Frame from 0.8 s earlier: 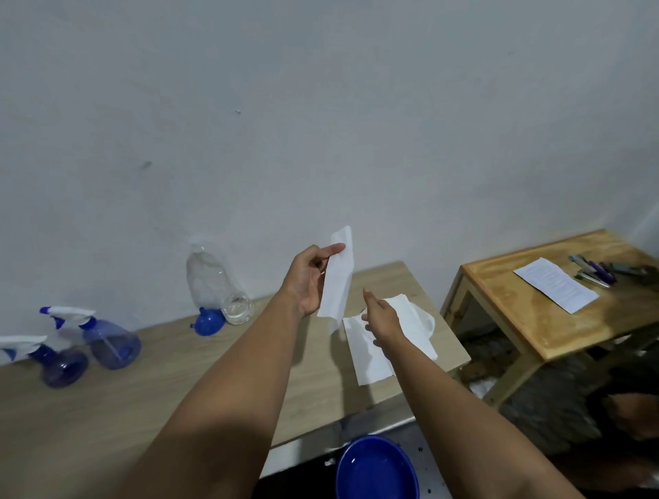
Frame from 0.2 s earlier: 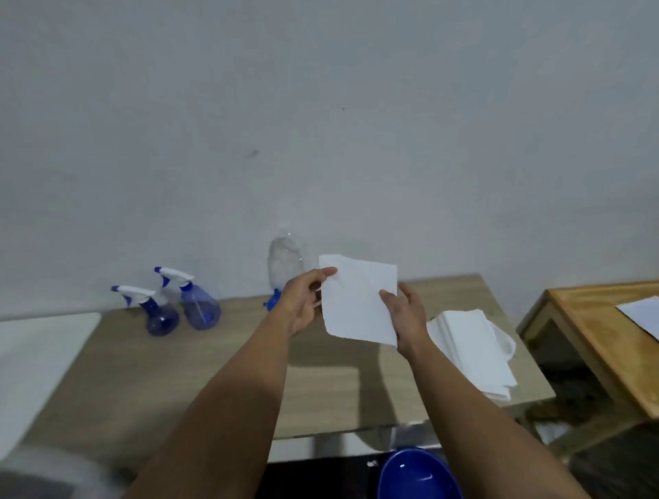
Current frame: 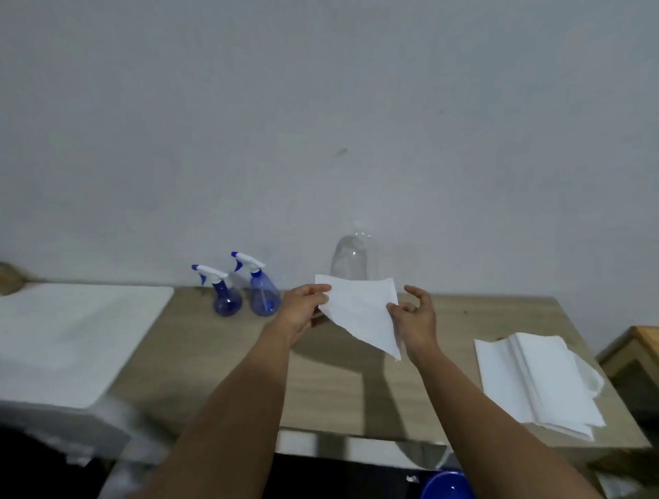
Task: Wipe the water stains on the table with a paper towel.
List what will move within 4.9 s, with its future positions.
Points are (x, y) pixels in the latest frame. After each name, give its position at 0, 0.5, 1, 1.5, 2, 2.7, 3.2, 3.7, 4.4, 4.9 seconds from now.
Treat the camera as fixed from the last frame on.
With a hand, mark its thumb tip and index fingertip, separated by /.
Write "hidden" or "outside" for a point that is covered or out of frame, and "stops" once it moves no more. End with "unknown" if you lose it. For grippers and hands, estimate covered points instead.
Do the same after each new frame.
white paper towel sheet: (360, 311) (204, 329) (189, 341) (180, 340) (190, 346) (244, 349) (335, 347) (372, 348) (381, 374) (307, 367)
left hand: (327, 302)/(332, 291) (168, 328)/(181, 311) (169, 330)/(178, 320) (170, 332)/(176, 318) (184, 338)/(190, 323) (238, 348)/(236, 334) (328, 349)/(321, 331) (364, 337)/(361, 321) (375, 374)/(373, 347) (297, 368)/(302, 345)
right hand: (391, 309)/(403, 293) (234, 337)/(228, 328) (213, 335)/(217, 327) (191, 333)/(212, 315) (191, 343)/(213, 321) (250, 348)/(263, 326) (348, 348)/(352, 324) (382, 336)/(389, 320) (391, 374)/(406, 359) (311, 368)/(335, 355)

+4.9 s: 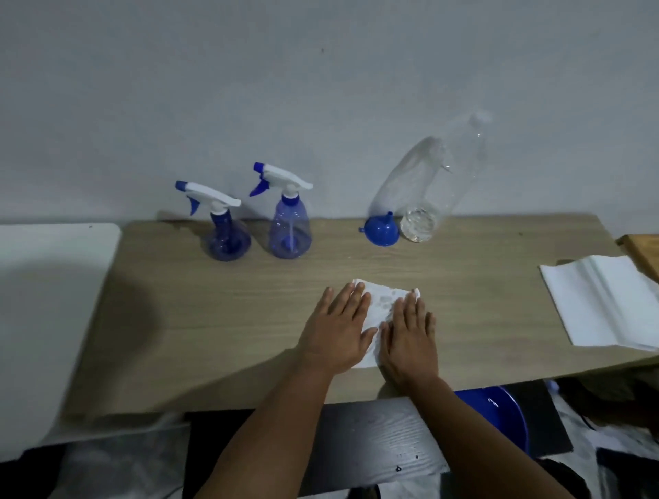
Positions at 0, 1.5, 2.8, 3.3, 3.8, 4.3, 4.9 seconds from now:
white paper towel sheet: (379, 321) (194, 383) (485, 359) (464, 294) (462, 283) (520, 424) outside
left hand: (372, 327)/(363, 294) (176, 392)/(163, 365) (485, 372)/(460, 344) (465, 296)/(440, 276) (465, 285)/(445, 266) (514, 418)/(514, 409) outside
right hand: (388, 323)/(404, 301) (214, 398)/(228, 360) (500, 367)/(498, 339) (479, 293)/(473, 273) (468, 279)/(465, 261) (530, 424)/(518, 417) outside

